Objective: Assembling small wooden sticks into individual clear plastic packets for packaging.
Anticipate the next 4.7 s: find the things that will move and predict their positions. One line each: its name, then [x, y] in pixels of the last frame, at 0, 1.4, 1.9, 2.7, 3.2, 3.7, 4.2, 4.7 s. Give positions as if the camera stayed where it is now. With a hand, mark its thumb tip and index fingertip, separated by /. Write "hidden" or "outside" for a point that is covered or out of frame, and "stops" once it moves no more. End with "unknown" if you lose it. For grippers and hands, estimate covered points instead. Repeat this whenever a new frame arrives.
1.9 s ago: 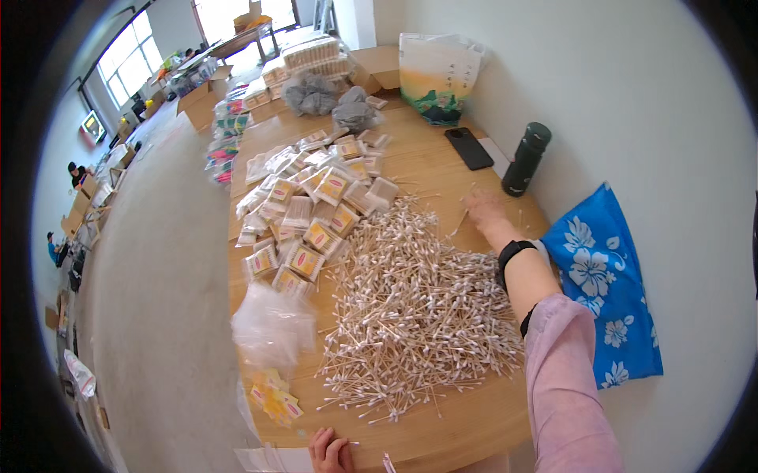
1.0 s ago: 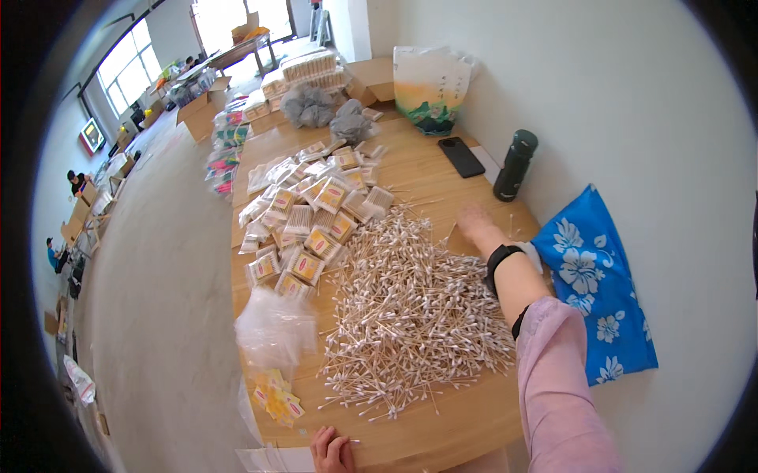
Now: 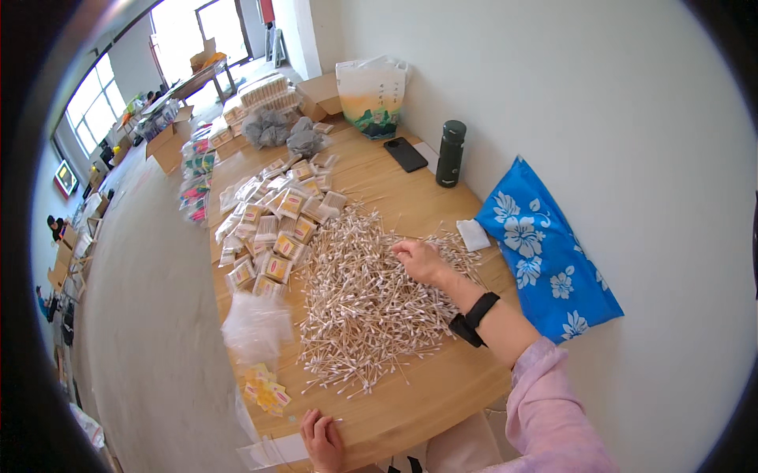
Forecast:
loose pile of cotton swabs: [373, 296] [375, 294] [377, 293] [370, 295] [370, 298] [358, 301] stops
right hand: [407, 252]/[401, 250] [413, 256]/[435, 237] [335, 292]/[330, 277] [355, 336]/[338, 321] [453, 282]/[457, 265] [375, 374]/[364, 346] [356, 377]/[347, 352] [349, 372]/[338, 354]

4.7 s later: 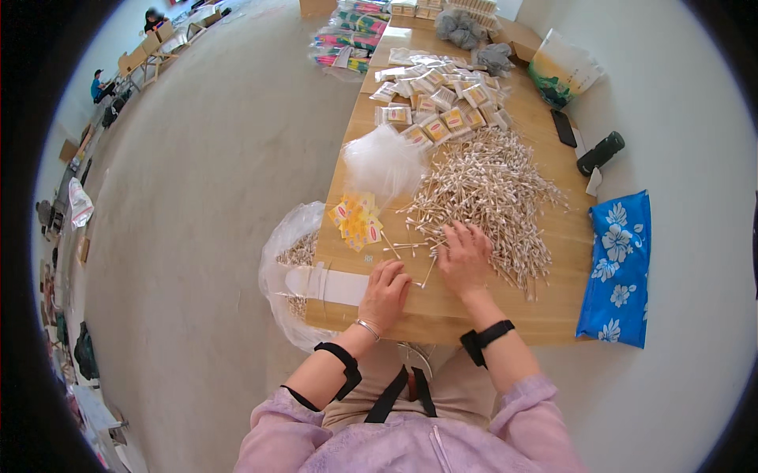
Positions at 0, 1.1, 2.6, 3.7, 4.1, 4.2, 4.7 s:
small bunch of cotton swabs: hidden [411, 278] [430, 277] [424, 282] [415, 288] [415, 288] [422, 291]
left hand: [407, 285]/[406, 279] [405, 282]/[401, 264] [422, 275]/[424, 267] [410, 289]/[410, 281] [403, 257]/[404, 241] [398, 244]/[400, 232] [415, 299]/[415, 278]
right hand: [442, 250]/[445, 228] [421, 280]/[419, 274] [438, 278]/[441, 271] [462, 277]/[461, 273] [441, 272]/[441, 268] [451, 261]/[453, 258] [447, 260]/[446, 258]

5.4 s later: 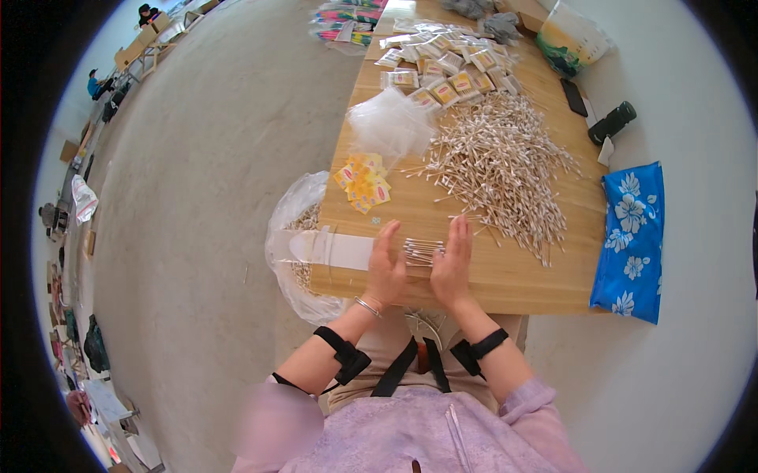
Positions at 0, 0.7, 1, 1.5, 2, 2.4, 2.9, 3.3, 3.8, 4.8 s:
left hand: [406, 256]/[399, 223] [387, 233]/[389, 216] [391, 235]/[396, 219] [395, 235]/[396, 215] [430, 280]/[428, 238] [392, 229]/[389, 210] [386, 226]/[393, 211] unknown
right hand: [432, 253]/[451, 222] [445, 254]/[463, 225] [433, 246]/[445, 220] [447, 239]/[455, 213] [466, 219]/[468, 215] [425, 228]/[426, 226] [443, 234]/[442, 219] [428, 244]/[427, 226] [436, 234]/[434, 217] [397, 288]/[426, 234]

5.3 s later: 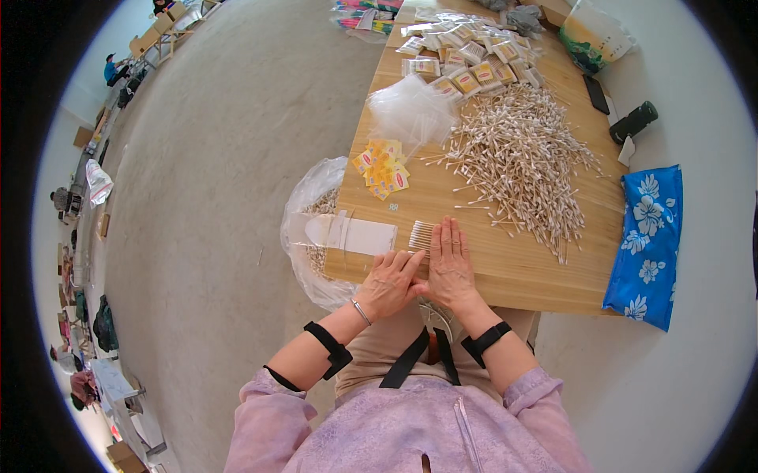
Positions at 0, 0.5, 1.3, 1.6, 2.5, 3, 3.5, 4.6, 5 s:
small bunch of cotton swabs: [424, 239] [425, 241] [425, 240] [426, 240] [426, 243] [425, 246] [413, 245] [383, 240] [379, 238]
right hand: [412, 277]/[441, 224] [419, 274]/[440, 225] [421, 271]/[441, 225] [421, 270]/[441, 225] [413, 274]/[440, 225] [411, 282]/[437, 234] [399, 275]/[425, 234] [372, 268]/[395, 228] [365, 267]/[392, 227]

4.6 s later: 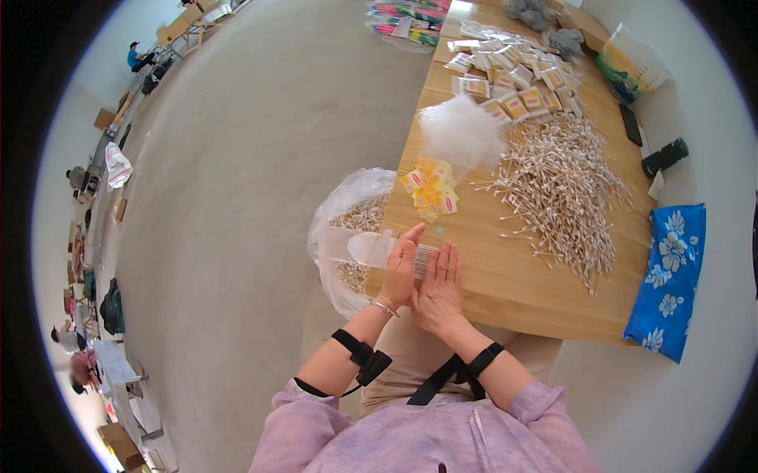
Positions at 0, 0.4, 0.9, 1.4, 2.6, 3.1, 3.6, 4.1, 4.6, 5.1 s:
small bunch of cotton swabs: [425, 261] [421, 259] [421, 260] [416, 260] [412, 257] [406, 258] [405, 257] [397, 255] [387, 253] [378, 249]
left hand: [409, 240]/[418, 225] [369, 260]/[376, 220] [366, 268]/[380, 233] [368, 265]/[381, 232] [400, 247]/[406, 228] [390, 239]/[398, 223] [393, 243]/[394, 221] [363, 264]/[377, 231] [367, 266]/[379, 233] [369, 262]/[374, 226]
right hand: [411, 287]/[438, 250] [404, 286]/[436, 248] [405, 290]/[436, 251] [401, 290]/[430, 249] [392, 290]/[419, 249] [390, 288]/[417, 250] [389, 288]/[417, 248] [383, 288]/[410, 247] [375, 283]/[402, 243] [364, 279]/[392, 239]

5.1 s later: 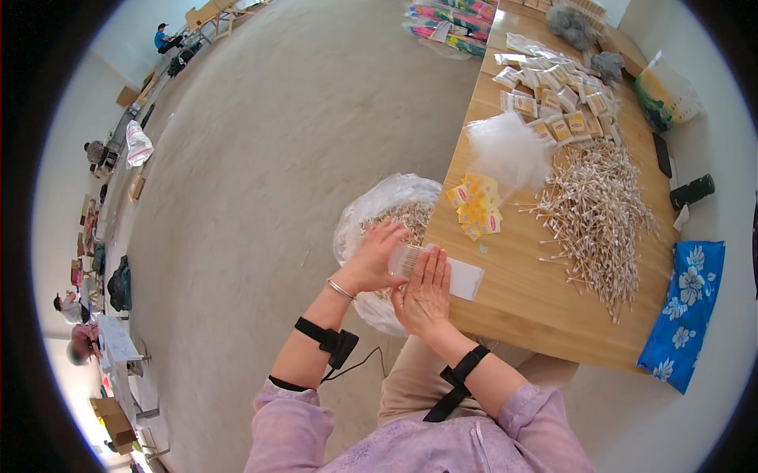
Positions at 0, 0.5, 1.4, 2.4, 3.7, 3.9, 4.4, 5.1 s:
small bunch of cotton swabs: [411, 261] [394, 263] [414, 262] stops
clear plastic packet: [404, 260] [389, 264] [399, 268] [406, 268] [397, 274] stops
yellow label card: hidden hidden hidden [487, 224] [429, 264] [427, 261] [432, 260] [430, 266]
left hand: [400, 273]/[409, 238] [399, 247]/[400, 248] [403, 244]/[402, 249] stops
right hand: [394, 291]/[427, 252] [385, 290]/[418, 252] [404, 292]/[440, 254] [484, 228]/[500, 217] [437, 259]/[441, 270] [433, 258]/[437, 267] [436, 256]/[439, 265] [437, 263]/[442, 269]

